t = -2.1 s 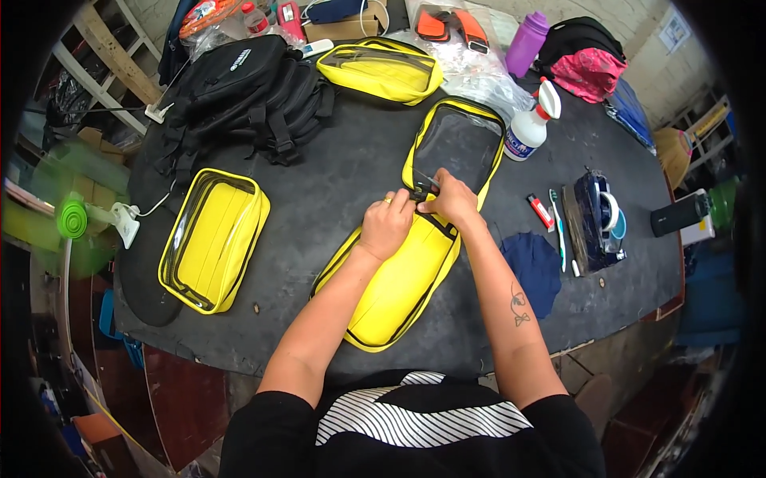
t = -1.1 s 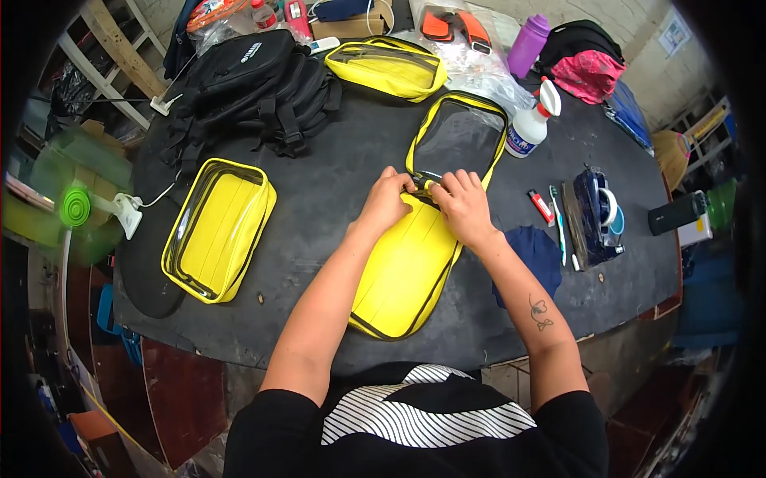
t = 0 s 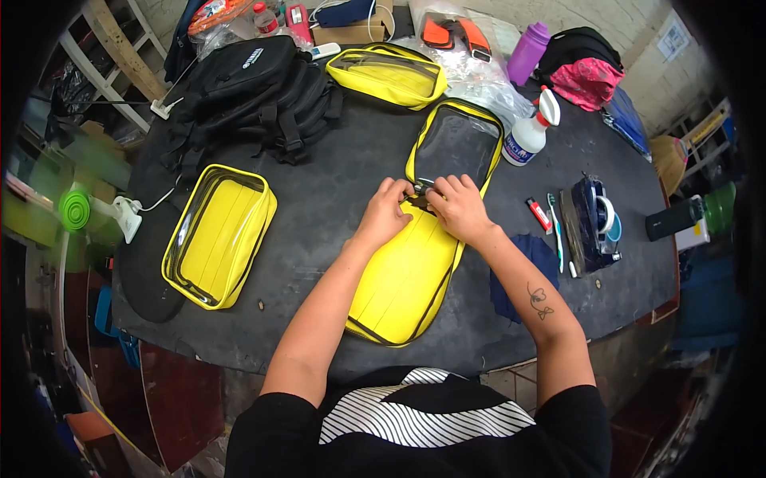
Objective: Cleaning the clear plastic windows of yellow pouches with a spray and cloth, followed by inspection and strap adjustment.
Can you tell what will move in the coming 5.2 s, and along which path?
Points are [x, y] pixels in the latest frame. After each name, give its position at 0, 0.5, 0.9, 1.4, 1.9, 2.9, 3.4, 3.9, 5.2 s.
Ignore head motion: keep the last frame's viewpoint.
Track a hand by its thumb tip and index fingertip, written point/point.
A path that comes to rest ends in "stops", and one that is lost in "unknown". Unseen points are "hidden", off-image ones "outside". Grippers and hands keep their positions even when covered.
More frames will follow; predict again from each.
green thread snips: [426, 191] [425, 191] hidden hidden hidden hidden [459, 212] [463, 223] [456, 215]
left hand: [409, 217]/[410, 194] [409, 217]/[411, 194] [412, 211]/[412, 211] [408, 209]/[405, 205] [407, 211]/[405, 207] [406, 213]/[405, 212] [399, 195]/[401, 194] [437, 231]/[435, 228] [440, 227]/[437, 225]
right hand: [434, 208]/[433, 200] [433, 204]/[433, 199] [449, 220]/[453, 216] [441, 217]/[440, 206] [440, 215]/[439, 207] [439, 215]/[439, 209] [452, 223]/[466, 215] [459, 227]/[470, 221] [463, 233]/[462, 224]

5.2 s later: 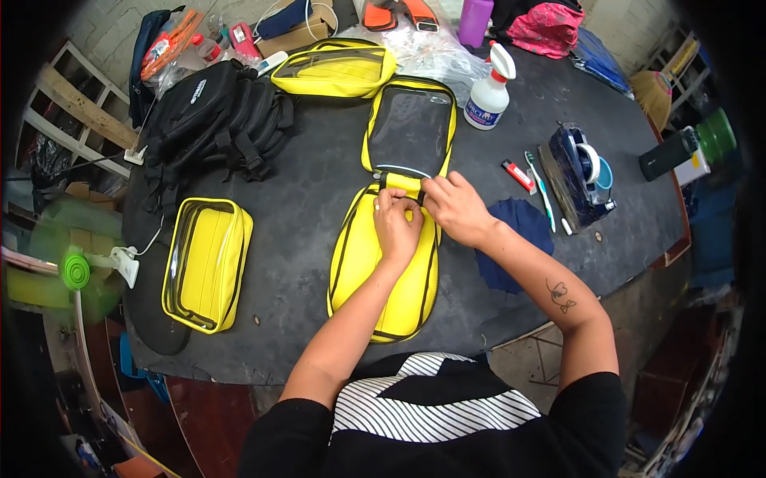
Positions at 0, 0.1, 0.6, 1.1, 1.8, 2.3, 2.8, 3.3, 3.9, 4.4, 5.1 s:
open yellow pouch with clear lid: [393, 219] [391, 219] [391, 220] [391, 220] [414, 231] [414, 231] [411, 234] [412, 233] [414, 229] stops
green thread snips: [425, 195] [428, 192] [539, 220] [476, 210] [447, 201] [432, 190] [429, 189] [428, 185] [430, 183] [430, 185] [410, 205]
left hand: [415, 210]/[412, 208] [408, 204]/[405, 204] [170, 378]/[144, 388] [332, 213]/[335, 198] [392, 218]/[379, 207] [393, 206]/[384, 203] [395, 213]/[379, 192] [400, 209]/[397, 203] [396, 212]/[395, 205] [392, 205]/[396, 202] [389, 200]/[396, 197]
right hand: [436, 212]/[433, 203] [442, 203]/[437, 194] [537, 225]/[546, 218] [448, 220]/[475, 200] [441, 211]/[453, 204] [414, 208]/[447, 201] [411, 208]/[442, 196] [411, 208]/[442, 194] [412, 208]/[443, 195] [418, 203]/[443, 186] [419, 209]/[419, 201]

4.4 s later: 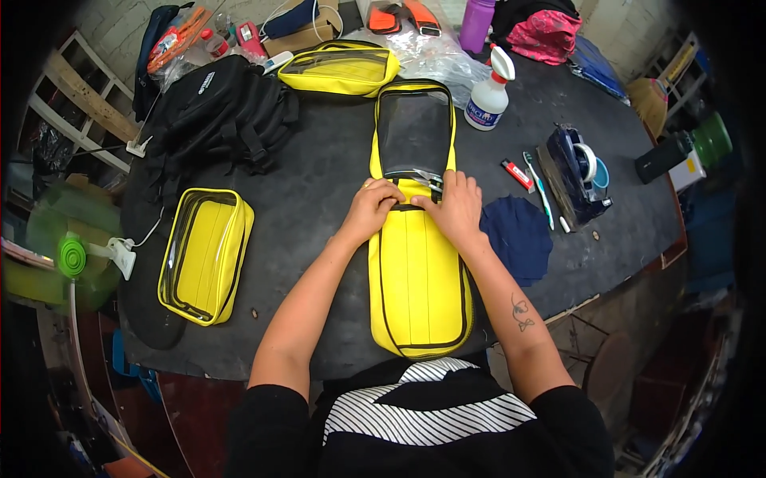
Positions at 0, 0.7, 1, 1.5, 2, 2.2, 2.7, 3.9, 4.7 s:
green thread snips: [432, 183] [409, 200] [408, 202] [411, 198] [409, 202] [409, 201] [410, 200] [439, 204] [456, 198]
left hand: [395, 201]/[399, 198] [392, 196]/[399, 194] [392, 195]/[399, 194] [392, 196]/[399, 194] [392, 196]/[399, 195] [392, 196]/[399, 195] [391, 196]/[399, 195] [399, 209]/[396, 207] [363, 213]/[362, 212]
right hand: [421, 200]/[445, 184] [422, 204]/[422, 197] [422, 203]/[421, 194] [427, 202]/[418, 192] [428, 204]/[417, 194] [427, 204]/[416, 196] [423, 205]/[416, 193] [428, 217]/[434, 209] [456, 206]/[465, 192]

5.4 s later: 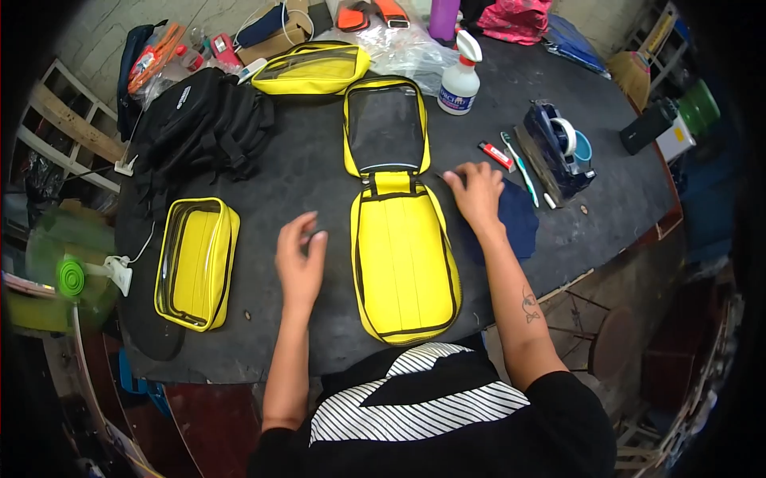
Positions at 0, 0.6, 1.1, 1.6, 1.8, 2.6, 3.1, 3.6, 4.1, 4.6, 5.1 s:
open yellow pouch with clear lid: [399, 213] [397, 211] [395, 208] [398, 211] [398, 211] [397, 213] [404, 199] [397, 198] stops
red lighter: [497, 155] [408, 202] [412, 199] [412, 199] [410, 201] [411, 201] [405, 165] [400, 169] [395, 173] [405, 172] [405, 170]
left hand: [322, 236]/[314, 215] [368, 196]/[379, 173] [379, 195]/[391, 173] [375, 193]/[388, 173] [371, 195]/[383, 175] [373, 197]/[385, 177] [381, 142]/[384, 128] [367, 150]/[358, 138] stops
right hand: [456, 175]/[466, 164] [403, 211]/[410, 193] [401, 203]/[415, 195] [399, 203]/[414, 195] [399, 204]/[413, 196] [398, 204]/[413, 195] [388, 166]/[406, 155] [383, 169]/[405, 161] [377, 173]/[398, 167] [390, 172]/[411, 167] [391, 172]/[410, 164]

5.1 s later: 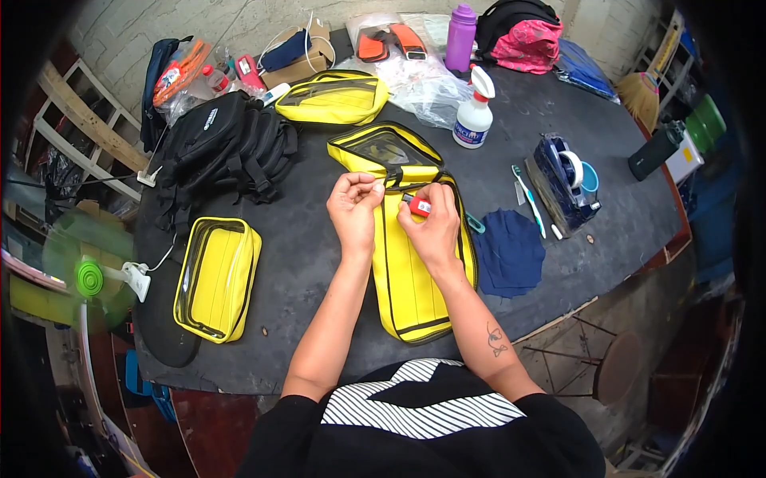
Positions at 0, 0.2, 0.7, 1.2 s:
open yellow pouch with clear lid: [407, 229] [407, 230] [400, 240] [399, 247]
red lighter: [418, 206] [419, 206] [483, 200] [528, 242]
left hand: [380, 186]/[373, 178] [379, 185]/[372, 178] [371, 207]/[364, 196] [352, 273]/[354, 238]
right hand: [404, 206]/[422, 200] [405, 207]/[422, 201] [463, 199]/[481, 190] [476, 235]/[488, 227]

